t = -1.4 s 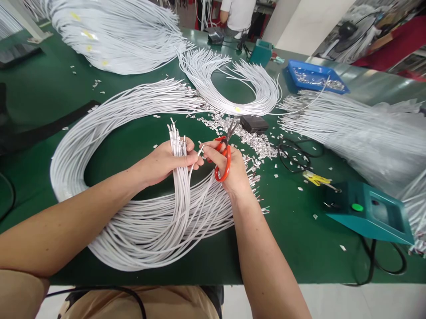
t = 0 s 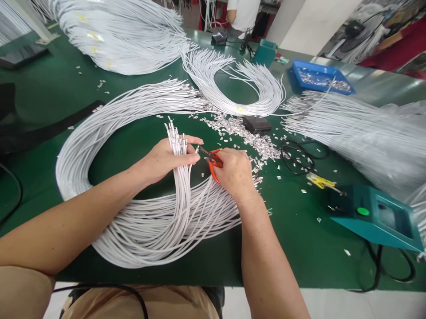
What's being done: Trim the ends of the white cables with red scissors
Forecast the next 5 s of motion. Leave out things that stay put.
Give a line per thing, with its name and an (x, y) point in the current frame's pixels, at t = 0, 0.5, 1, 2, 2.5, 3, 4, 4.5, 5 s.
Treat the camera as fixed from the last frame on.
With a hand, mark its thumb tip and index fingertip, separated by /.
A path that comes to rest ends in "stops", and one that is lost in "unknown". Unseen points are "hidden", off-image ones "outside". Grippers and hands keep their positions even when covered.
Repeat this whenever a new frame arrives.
red-handled scissors: (213, 160) (213, 160) (223, 155) (226, 155) (213, 160) (210, 163) (215, 166) (214, 166) (233, 154)
left hand: (201, 157)/(201, 144) (200, 157)/(200, 145) (202, 163)/(204, 144) (201, 160)/(200, 152) (201, 159)/(190, 153) stops
right hand: (213, 158)/(216, 169) (215, 159)/(220, 171) (207, 148)/(207, 154) (204, 149)/(205, 151) (202, 157)/(213, 167) (206, 160)/(215, 172) (208, 167)/(219, 178) (206, 165)/(219, 177) (211, 150)/(206, 148)

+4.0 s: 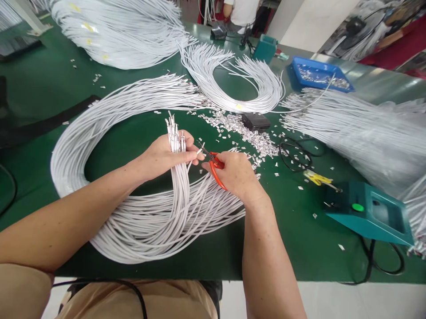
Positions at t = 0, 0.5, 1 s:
red-handled scissors: (214, 163) (212, 163) (231, 150)
right hand: (206, 163)/(217, 174) (204, 162)/(218, 174) (209, 146)/(205, 144)

